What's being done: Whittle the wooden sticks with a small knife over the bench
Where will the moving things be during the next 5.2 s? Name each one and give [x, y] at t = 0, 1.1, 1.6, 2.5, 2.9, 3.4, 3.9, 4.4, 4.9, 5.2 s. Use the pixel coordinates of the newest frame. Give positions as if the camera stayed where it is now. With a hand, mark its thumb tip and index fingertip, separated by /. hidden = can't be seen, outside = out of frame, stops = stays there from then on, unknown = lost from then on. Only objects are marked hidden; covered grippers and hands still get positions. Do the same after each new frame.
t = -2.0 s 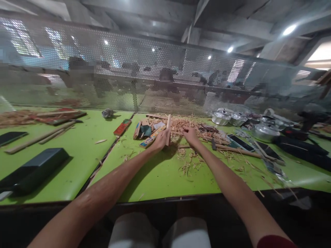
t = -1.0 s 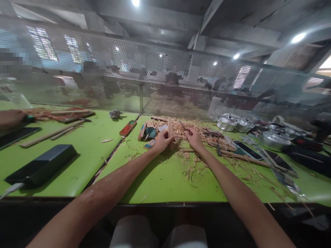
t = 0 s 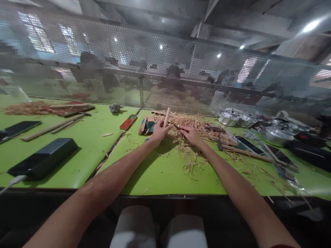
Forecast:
left hand: [174, 124]/[170, 125] [172, 127]/[169, 129] [171, 128]/[169, 130] [170, 126]/[169, 129] [169, 126]/[168, 129] [168, 125]/[168, 128] [167, 126]/[167, 126] [168, 129]/[168, 128] [172, 129]/[169, 130] unknown
right hand: [180, 131]/[176, 131] [181, 130]/[179, 133] [183, 131]/[178, 132] [183, 130]/[179, 131] [178, 134]/[176, 132] [180, 134]/[177, 133] [182, 133]/[179, 132] [183, 132]/[182, 132] [180, 131]/[182, 133] [179, 130]/[183, 135]

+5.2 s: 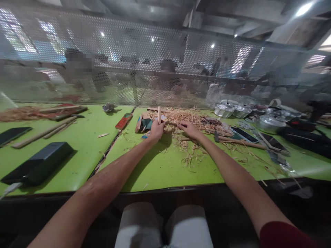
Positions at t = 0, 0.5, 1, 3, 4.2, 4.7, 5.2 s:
pale flat wooden stick: [160, 120] [159, 120] [162, 123] hidden [161, 126] stops
right hand: [176, 125]/[180, 130] [178, 124]/[183, 129] [182, 117]/[188, 130] [184, 128]/[182, 124] [182, 128]/[184, 127] [183, 127]/[185, 127] [186, 125]/[186, 124]

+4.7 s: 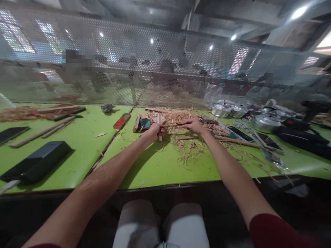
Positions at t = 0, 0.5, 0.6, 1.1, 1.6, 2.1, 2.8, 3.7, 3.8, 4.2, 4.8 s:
pale flat wooden stick: [160, 127] [157, 126] [157, 126] [159, 124] [161, 124] [161, 122] [162, 123] [157, 121] [157, 120] [162, 120] [165, 121]
small knife: [177, 125] [179, 123] [179, 123] [178, 124] [180, 125] [181, 124] [179, 125] [180, 120] [181, 119] [187, 116] [186, 116]
left hand: [168, 124]/[162, 124] [164, 124]/[159, 123] [165, 124]/[159, 124] [167, 125]/[163, 126] [169, 125]/[165, 126] [169, 124]/[164, 125] [170, 125]/[166, 129] [162, 118]/[161, 124] [163, 118]/[161, 124] [166, 122]/[164, 127] [167, 124]/[164, 128]
right hand: [180, 127]/[182, 126] [183, 125]/[184, 124] [182, 125]/[183, 124] [182, 126]/[184, 126] [185, 124]/[189, 125] [187, 123]/[191, 125] [184, 124]/[185, 125] [180, 123]/[183, 127] [181, 122]/[184, 126] [185, 116]/[189, 123] [183, 117]/[185, 122]

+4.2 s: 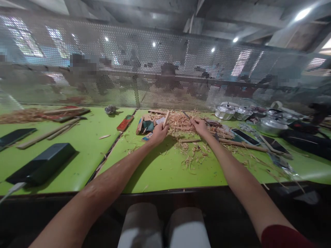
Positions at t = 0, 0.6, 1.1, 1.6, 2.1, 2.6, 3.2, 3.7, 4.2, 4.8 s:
pale flat wooden stick: [165, 122] [168, 124] [169, 124] [169, 122] [169, 123] [172, 122] [169, 123] [174, 124] [169, 124] [167, 121]
small knife: [190, 118] [189, 118] [180, 123] [183, 117] [179, 120] [200, 120] [174, 123] [196, 121] [175, 121] [194, 117]
right hand: [188, 118]/[192, 126] [186, 119]/[188, 125] [179, 123]/[175, 121] [188, 122]/[185, 121] [181, 122]/[178, 120] [197, 119]/[195, 121] [177, 125]/[175, 124] [196, 120]/[194, 123] [179, 123]/[176, 122] [195, 118]/[192, 121]

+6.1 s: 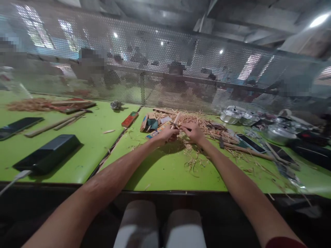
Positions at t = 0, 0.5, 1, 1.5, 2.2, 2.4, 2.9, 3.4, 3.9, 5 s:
small knife: [179, 126] [199, 122] [179, 127] [200, 122] [178, 125] [179, 125] [190, 122] [183, 121] [196, 119] [179, 123]
left hand: [182, 133]/[175, 131] [180, 135]/[178, 136] [173, 131]/[174, 133] [179, 133]/[176, 136] [175, 128]/[174, 133] [175, 127]/[174, 132] [177, 132]/[175, 135] [175, 131]/[174, 133] [178, 132]/[178, 135] [177, 129]/[177, 134]
right hand: [181, 127]/[176, 127] [198, 121]/[196, 124] [180, 128]/[177, 127] [198, 121]/[197, 122] [181, 127]/[178, 127] [181, 126]/[179, 125] [191, 122]/[190, 122] [185, 124]/[183, 123] [194, 119]/[192, 118] [184, 123]/[182, 121]

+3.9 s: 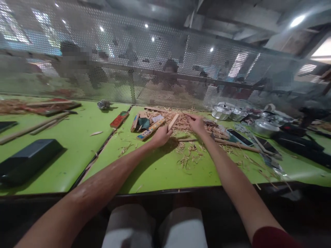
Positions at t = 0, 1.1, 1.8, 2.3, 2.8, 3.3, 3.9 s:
pale flat wooden stick: [172, 123] [170, 120] [166, 123] [167, 121] [173, 127] [166, 119] [169, 122]
small knife: [189, 116] [172, 121] [177, 117] [169, 125] [196, 118] [171, 124] [174, 121]
left hand: [172, 130]/[171, 133] [170, 127]/[170, 132] [174, 127]/[169, 131] [175, 130]/[167, 130] [176, 136]/[170, 137] [173, 132]/[167, 130] [171, 135]/[168, 132]
right hand: [187, 116]/[184, 115] [177, 121]/[175, 118] [178, 120]/[174, 118] [173, 126]/[169, 124] [193, 117]/[192, 118] [172, 126]/[169, 125] [176, 122]/[174, 120]

